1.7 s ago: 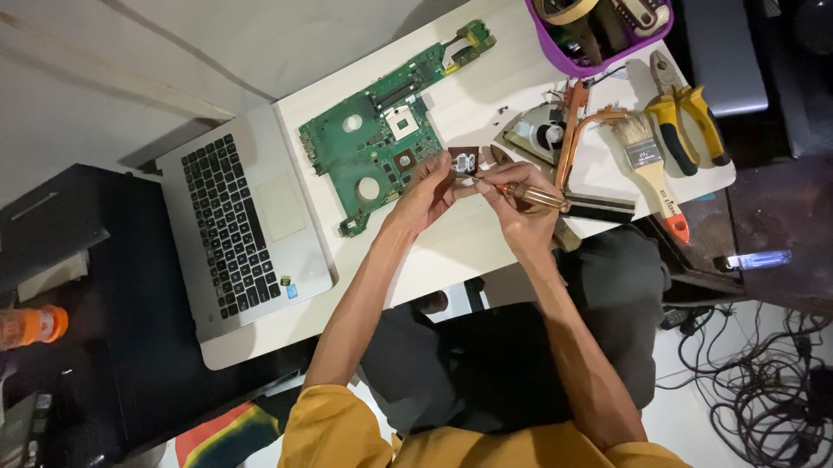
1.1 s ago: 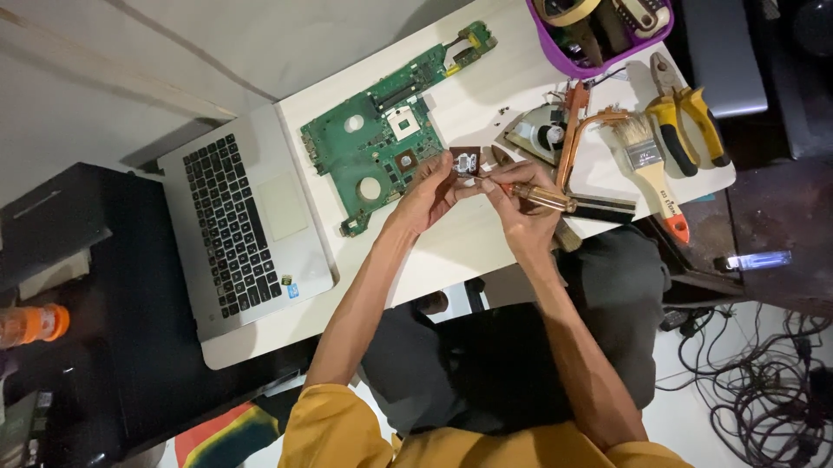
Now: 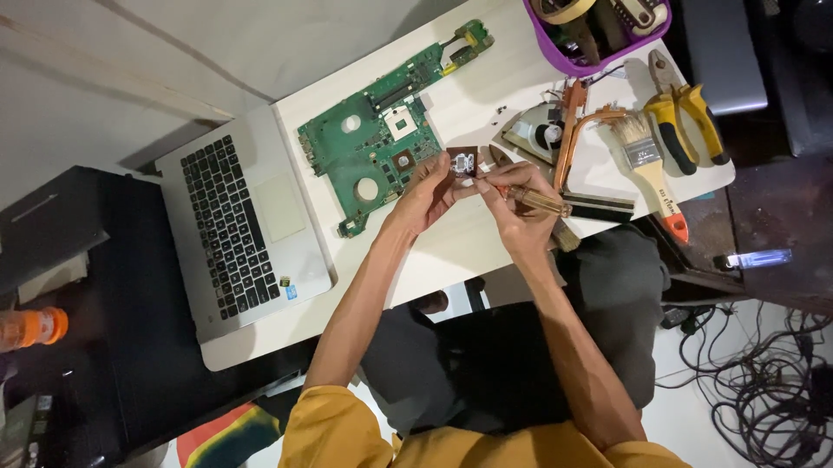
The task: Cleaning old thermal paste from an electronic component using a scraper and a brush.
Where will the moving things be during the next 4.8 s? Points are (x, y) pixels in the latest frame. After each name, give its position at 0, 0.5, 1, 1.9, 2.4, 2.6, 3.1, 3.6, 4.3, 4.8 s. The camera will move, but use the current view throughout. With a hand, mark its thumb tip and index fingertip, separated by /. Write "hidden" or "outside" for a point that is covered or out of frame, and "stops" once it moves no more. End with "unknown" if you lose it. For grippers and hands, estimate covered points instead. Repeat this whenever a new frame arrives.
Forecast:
left hand: (446, 146)/(466, 159) (444, 156)/(458, 165) (439, 131)/(472, 156) (443, 155)/(455, 170) (446, 145)/(464, 162) (447, 147)/(459, 163) (448, 149)/(468, 160) (441, 140)/(468, 158) (446, 149)/(465, 162) (449, 149)/(468, 163)

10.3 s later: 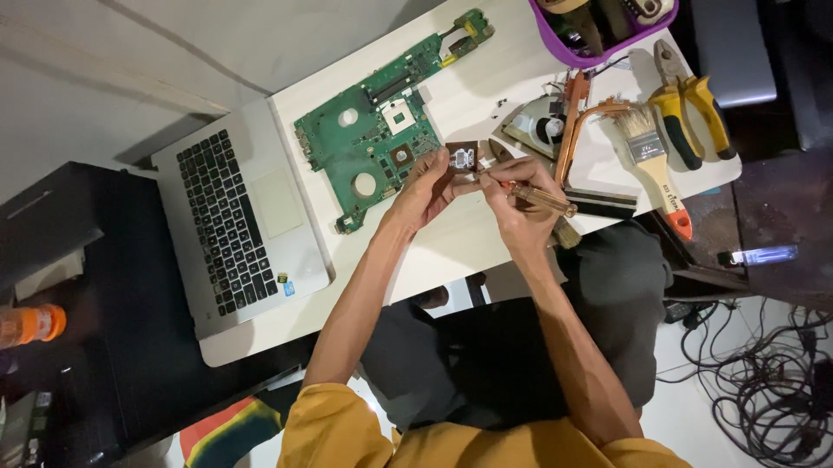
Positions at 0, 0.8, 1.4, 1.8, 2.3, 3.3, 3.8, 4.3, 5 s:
amber-handled screwdriver: (527, 192) (528, 190) (534, 193) (546, 182) (543, 180) (540, 181) (583, 209) (730, 229) (621, 248)
paintbrush with orange-tipped handle: (655, 168) (655, 168) (655, 168) (655, 168) (655, 168) (655, 168) (655, 168) (655, 168) (691, 159)
left hand: (446, 139)/(463, 159) (451, 145)/(474, 153) (449, 150)/(476, 142) (446, 154)/(476, 136) (447, 154)/(478, 135) (448, 148)/(481, 132) (445, 150)/(478, 139) (438, 153)/(467, 145) (442, 148)/(466, 142)
right hand: (485, 174)/(494, 177) (486, 174)/(498, 177) (488, 173)/(499, 178) (515, 159)/(525, 163) (511, 159)/(522, 160) (508, 163)/(519, 162) (533, 184)/(513, 178) (692, 219)/(723, 216) (729, 212)/(731, 224)

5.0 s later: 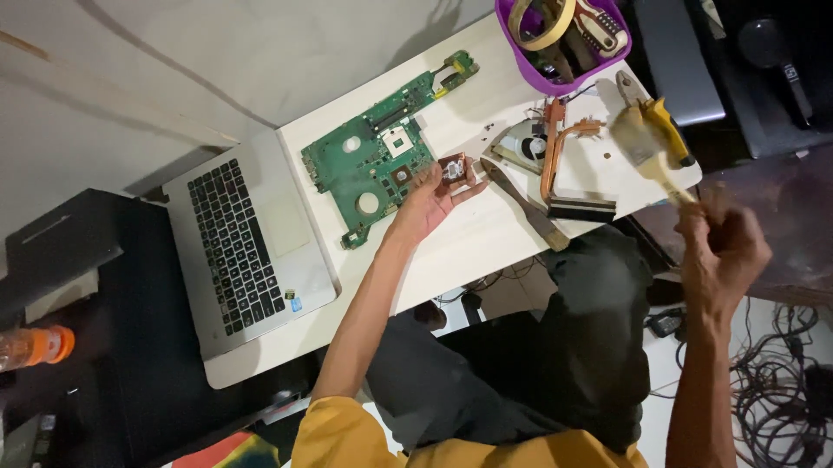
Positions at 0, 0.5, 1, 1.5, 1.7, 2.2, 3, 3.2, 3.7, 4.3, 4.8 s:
amber-handled screwdriver: (607, 242) (536, 257) (545, 271) (588, 249) (603, 241) (639, 222) (678, 205) (624, 194) (534, 186) (518, 193) (522, 193)
paintbrush with orange-tipped handle: (657, 164) (502, 198) (502, 231) (549, 201) (627, 157) (623, 164) stops
left hand: (441, 164)/(462, 159) (440, 164)/(459, 161) (441, 165)/(466, 165) (444, 170)/(467, 160) (444, 170)/(467, 156) (453, 179)/(475, 156) (452, 178)/(475, 157) (444, 176)/(468, 155) (441, 171)/(467, 153) (439, 162)/(466, 151) (440, 162)/(467, 152)
right hand: (696, 207)/(699, 218) (547, 238)/(537, 219) (554, 256)/(541, 240) (593, 227)/(596, 219) (649, 207)/(666, 191) (648, 226)/(653, 195) (657, 200)/(651, 218) (614, 194)/(573, 197) (498, 170)/(506, 173) (479, 180)/(489, 177) (490, 176)/(498, 174)

